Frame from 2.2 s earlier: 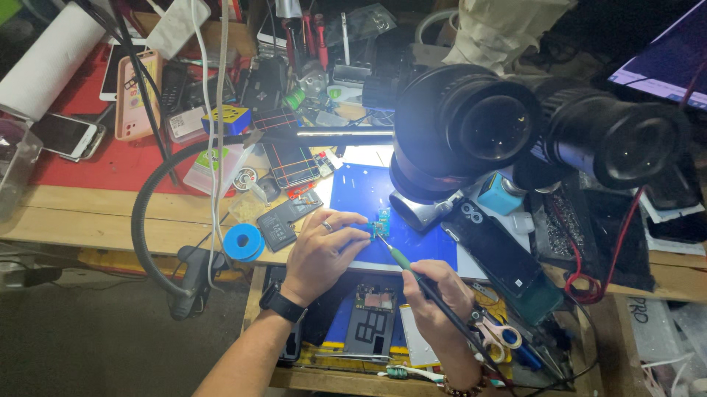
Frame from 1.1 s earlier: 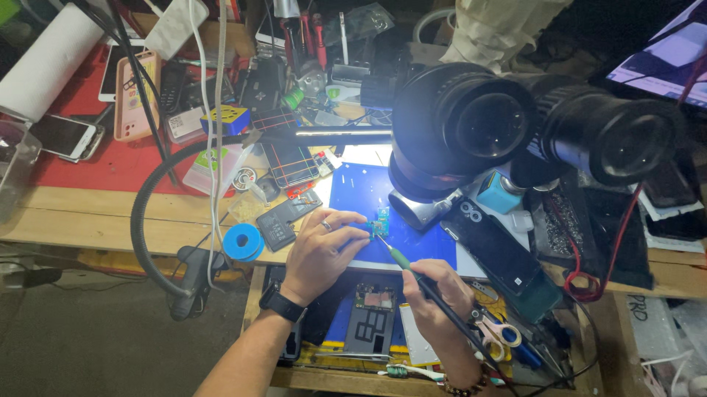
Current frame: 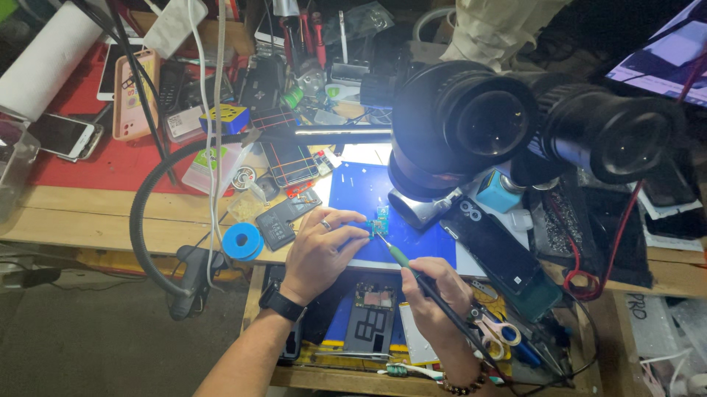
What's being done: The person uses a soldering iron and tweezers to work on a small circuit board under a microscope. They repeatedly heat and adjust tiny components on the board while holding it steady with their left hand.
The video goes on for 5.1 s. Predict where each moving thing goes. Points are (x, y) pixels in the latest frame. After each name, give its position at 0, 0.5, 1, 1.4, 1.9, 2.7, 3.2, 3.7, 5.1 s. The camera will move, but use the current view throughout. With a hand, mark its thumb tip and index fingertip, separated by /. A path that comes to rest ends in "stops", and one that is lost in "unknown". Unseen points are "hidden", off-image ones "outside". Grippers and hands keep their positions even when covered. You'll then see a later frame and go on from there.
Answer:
left hand: (365, 241)/(364, 236) (365, 241)/(364, 237) (370, 244)/(364, 228) (356, 217)/(368, 208) (361, 227)/(369, 220) (371, 239)/(371, 214) (375, 240)/(374, 222) (375, 240)/(372, 222) (375, 240)/(361, 229)
right hand: (404, 271)/(415, 264) (404, 270)/(415, 263) (414, 267)/(424, 262) (416, 268)/(426, 262) (418, 267)/(428, 262) (413, 267)/(424, 261) (413, 267)/(423, 263) (410, 269)/(422, 264) (405, 269)/(418, 265)

